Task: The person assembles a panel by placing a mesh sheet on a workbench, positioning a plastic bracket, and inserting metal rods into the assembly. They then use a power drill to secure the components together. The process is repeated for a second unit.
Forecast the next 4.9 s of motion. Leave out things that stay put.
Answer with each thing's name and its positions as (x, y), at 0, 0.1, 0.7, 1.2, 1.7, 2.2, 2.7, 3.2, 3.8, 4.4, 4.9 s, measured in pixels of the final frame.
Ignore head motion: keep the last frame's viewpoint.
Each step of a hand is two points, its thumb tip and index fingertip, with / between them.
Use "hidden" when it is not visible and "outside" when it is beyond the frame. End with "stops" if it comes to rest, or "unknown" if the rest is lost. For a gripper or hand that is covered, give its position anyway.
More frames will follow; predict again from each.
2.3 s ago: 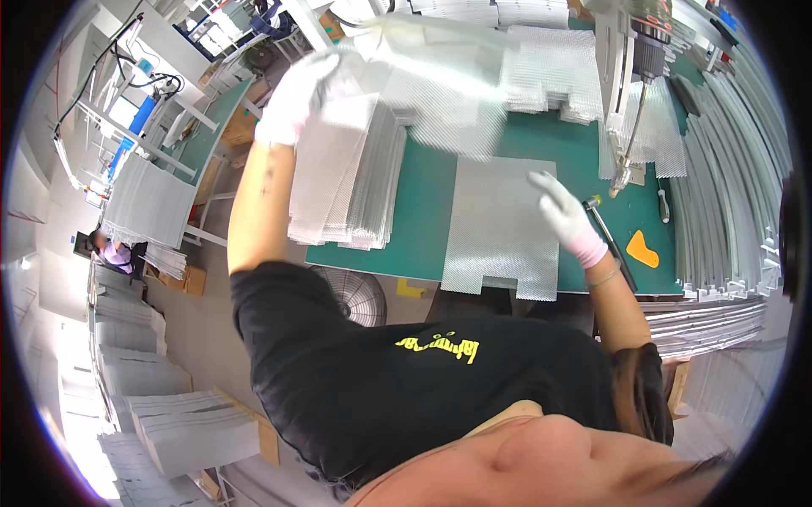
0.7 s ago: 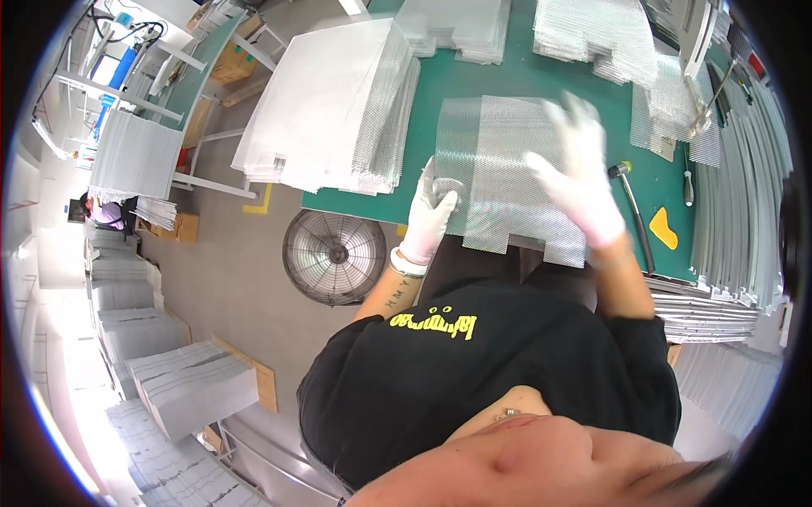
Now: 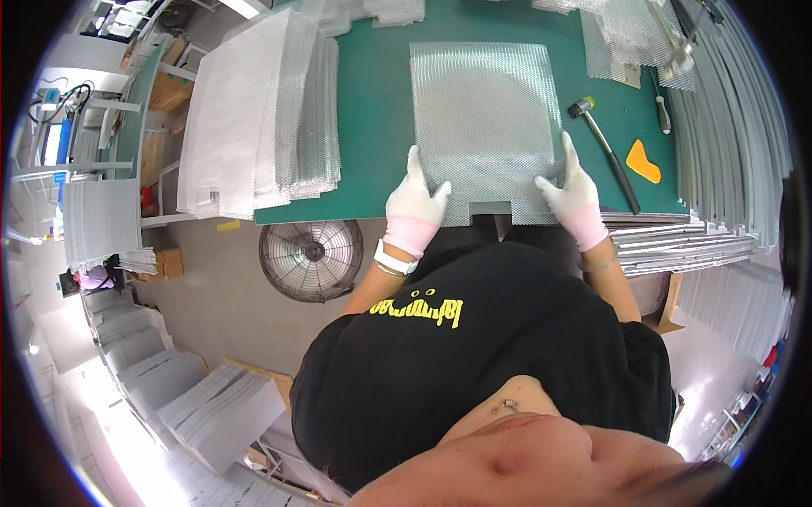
notched metal mesh sheet: (486, 127) (484, 133) (480, 135) (480, 111) (481, 109) (481, 109) (481, 109) (481, 109) (481, 109) hidden hidden
notched metal mesh sheet: outside outside outside outside outside outside outside outside outside (481, 111) (476, 109)
left hand: (448, 187)/(409, 148) (445, 188)/(408, 150) (443, 189)/(407, 151) (441, 159)/(428, 121) (456, 156)/(420, 108) (437, 19)/(404, 9) outside outside outside (435, 159)/(398, 120) (438, 150)/(417, 116)
right hand: (540, 180)/(568, 132) (537, 181)/(563, 134) (533, 182)/(549, 145) outside outside outside outside outside outside (546, 168)/(549, 139) (533, 160)/(540, 132)

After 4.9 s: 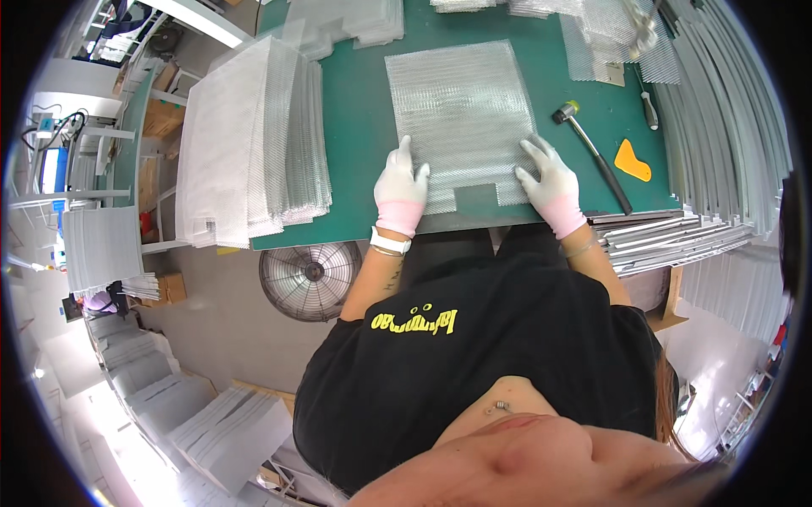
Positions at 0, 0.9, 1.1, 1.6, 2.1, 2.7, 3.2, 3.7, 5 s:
notched metal mesh sheet: (459, 124) (434, 132) (434, 132) (434, 132) (434, 132) (434, 132) hidden hidden hidden
notched metal mesh sheet: (235, 139) (241, 133) (231, 139) (234, 140) (220, 131) (388, 99) (461, 121) (459, 124) (465, 120)
notched metal mesh sheet: (615, 42) (615, 42) (615, 42) (615, 42) (615, 42) (615, 42) (615, 42) (615, 42) (664, 94)
left hand: (426, 167)/(403, 135) (264, 235)/(251, 205) (173, 212)/(155, 205) (170, 174)/(152, 164) (156, 166)/(129, 156) (368, 222)/(315, 194) (433, 184)/(411, 152) (432, 188)/(412, 156) (511, 167)/(502, 126)
right hand: (521, 169)/(526, 141) (286, 111)/(284, 76) (259, 108)/(246, 76) (251, 114)/(288, 53) (230, 93)/(281, 43) (502, 158)/(515, 90) (522, 158)/(531, 119) (517, 165)/(524, 129) (708, 226)/(723, 207)

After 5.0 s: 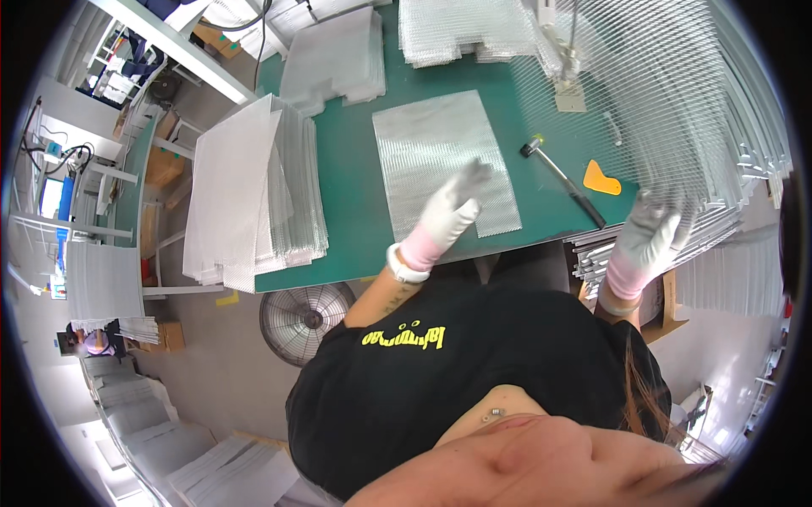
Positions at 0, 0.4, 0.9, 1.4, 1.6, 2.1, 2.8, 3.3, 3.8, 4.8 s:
notched metal mesh sheet: (609, 108) (508, 168) (458, 160) (441, 168) (440, 164) (438, 166) (448, 189) (449, 190) (452, 195) (447, 199)
gray-green plastic bracket: (570, 101) (570, 101) (570, 101) (570, 101) (570, 101) (570, 101) (573, 100) (479, 278) (473, 272) (469, 275)
left hand: (483, 199)/(475, 165) (446, 226)/(448, 198) (416, 242)/(399, 218) (416, 232)/(394, 204) (412, 229)/(391, 204) (413, 231)/(393, 206) (433, 270)/(426, 244) (443, 268)/(450, 262) (446, 269)/(453, 259) (455, 273)/(468, 269)
right hand: (674, 215)/(687, 194) (544, 246)/(543, 230) (518, 218)/(541, 167) (498, 197)/(512, 161) (498, 193)/(506, 163) (497, 196)/(503, 170) (578, 111)/(578, 94) (488, 282)/(474, 280) (481, 269)/(476, 274) (497, 252)/(493, 260)

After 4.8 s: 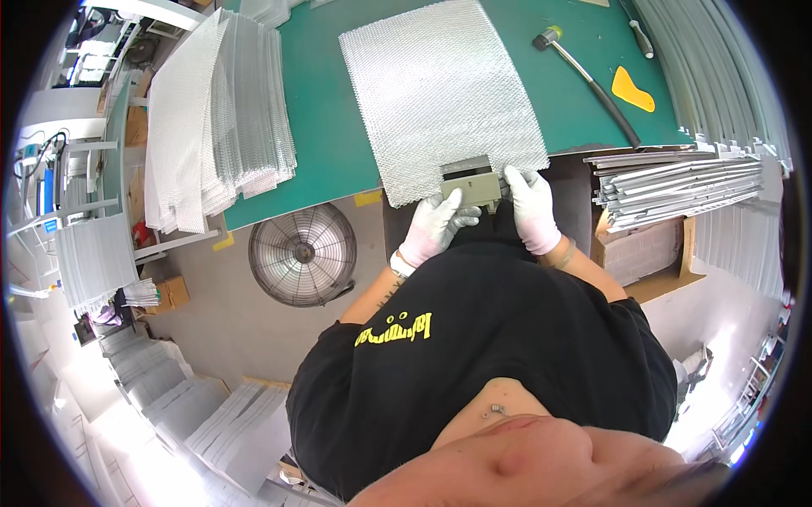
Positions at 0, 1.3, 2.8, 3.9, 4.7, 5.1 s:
notched metal mesh sheet: (440, 99) (475, 123) (480, 84) (468, 78) (474, 78) (466, 100)
gray-green plastic bracket: (471, 191) (535, 204) (496, 159) (496, 159) (501, 155) (455, 174)
bendable metal frame strip: hidden hidden (452, 238) (530, 180) (535, 187) (564, 182)
left hand: (454, 190)/(471, 185) (514, 194)/(536, 163) (389, 268)/(421, 239) (458, 143)/(459, 114) (477, 168)/(484, 138) (528, 166)/(545, 155)
right hand: (506, 166)/(501, 176) (534, 185)/(526, 184) (614, 187)/(578, 179) (507, 173)/(520, 94) (526, 172)/(514, 128) (560, 185)/(564, 136)

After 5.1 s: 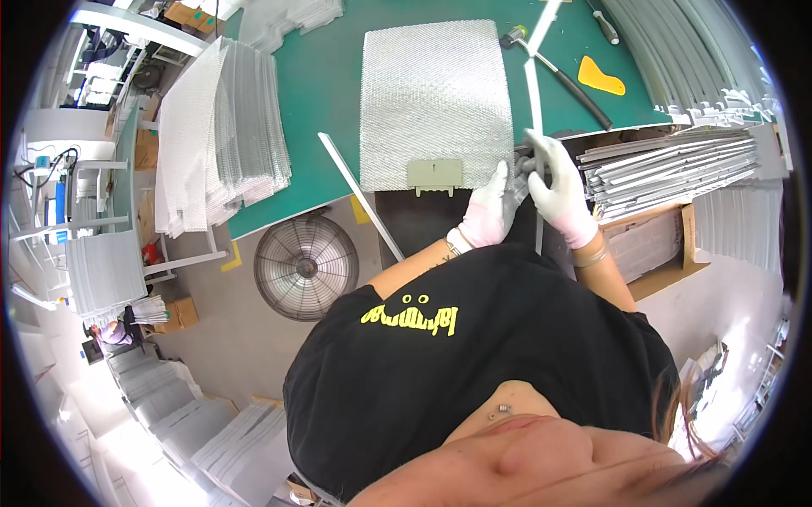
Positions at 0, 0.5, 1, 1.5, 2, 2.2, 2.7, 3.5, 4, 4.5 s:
notched metal mesh sheet: (436, 104) (401, 56) (401, 60) (412, 65) (409, 46) (414, 57) (289, 51) outside outside outside
gray-green plastic bracket: (435, 175) (412, 108) (419, 110) (431, 109) (449, 120) (447, 133) (389, 190) (403, 11) (415, 41) (422, 87)
bendable metal frame strip: (539, 171) (520, 137) (528, 145) (528, 130) (546, 141) (552, 158) (522, 133) (547, 41) (538, 27) (540, 23)
left hand: (503, 160)/(520, 150) (473, 76)/(488, 74) (480, 77)/(492, 73) (352, 135)/(347, 119) (368, 147)/(326, 115) (357, 163)/(320, 132) (302, 238)/(270, 212) (287, 54)/(273, 34) (330, 72)/(320, 53) (301, 56)/(284, 66)
right hand: (536, 175)/(533, 127) (517, 130)/(512, 97) (515, 122)/(505, 95) (489, 84)/(488, 82) (518, 96)/(510, 85) (523, 107)/(512, 87) (490, 144)/(469, 89) outside (511, 17)/outside outside

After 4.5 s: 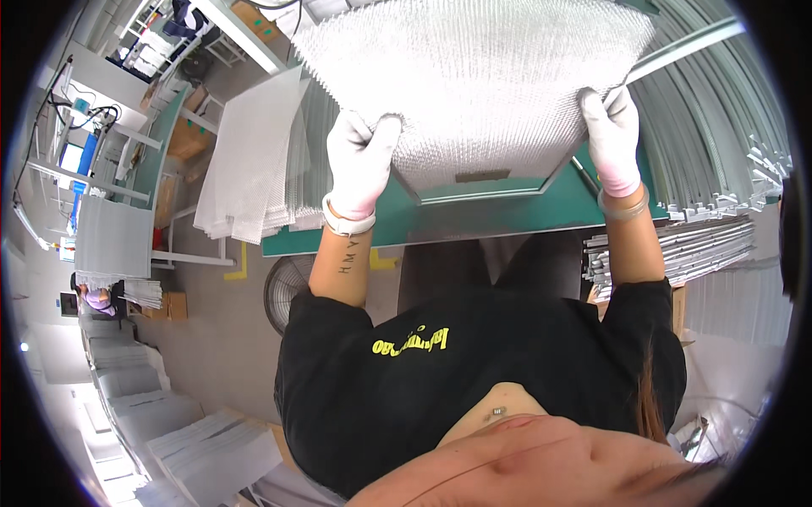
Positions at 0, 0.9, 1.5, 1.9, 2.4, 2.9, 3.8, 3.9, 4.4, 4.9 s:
notched metal mesh sheet: (482, 89) (502, 222) (499, 262) (476, 134) (474, 125) (461, 142) (453, 137) (451, 134) (477, 128) (474, 126)
gray-green plastic bracket: (482, 176) (476, 176) (474, 190) (474, 175) (479, 175) (470, 187) (462, 190) (464, 188) (479, 184) (475, 178)
bendable metal frame strip: (577, 142) (566, 168) (570, 197) (557, 143) (564, 131) (561, 150) (558, 148) (558, 150) (578, 130) (573, 126)
yellow plastic scraper: (612, 173) (612, 173) (612, 173) (612, 173) (612, 173) (612, 173) (612, 173) (612, 173) (612, 173) (628, 206)
left hand: (394, 125)/(377, 128) (379, 280)/(424, 267) (424, 216)/(431, 206) (379, 134)/(368, 121) (379, 124)/(366, 110) (397, 116)/(364, 91) (360, 101)/(341, 81) (358, 102)/(338, 82) (353, 117)/(335, 90) (342, 108)/(324, 84)
right hand: (578, 97)/(577, 72) (629, 204)/(621, 189) (629, 283)/(619, 245) (582, 96)/(585, 78) (587, 89)/(566, 46) (504, 102)/(497, 76) (496, 83)/(438, 64) (494, 86)/(439, 66) (627, 102)/(618, 77) (632, 222)/(630, 207)

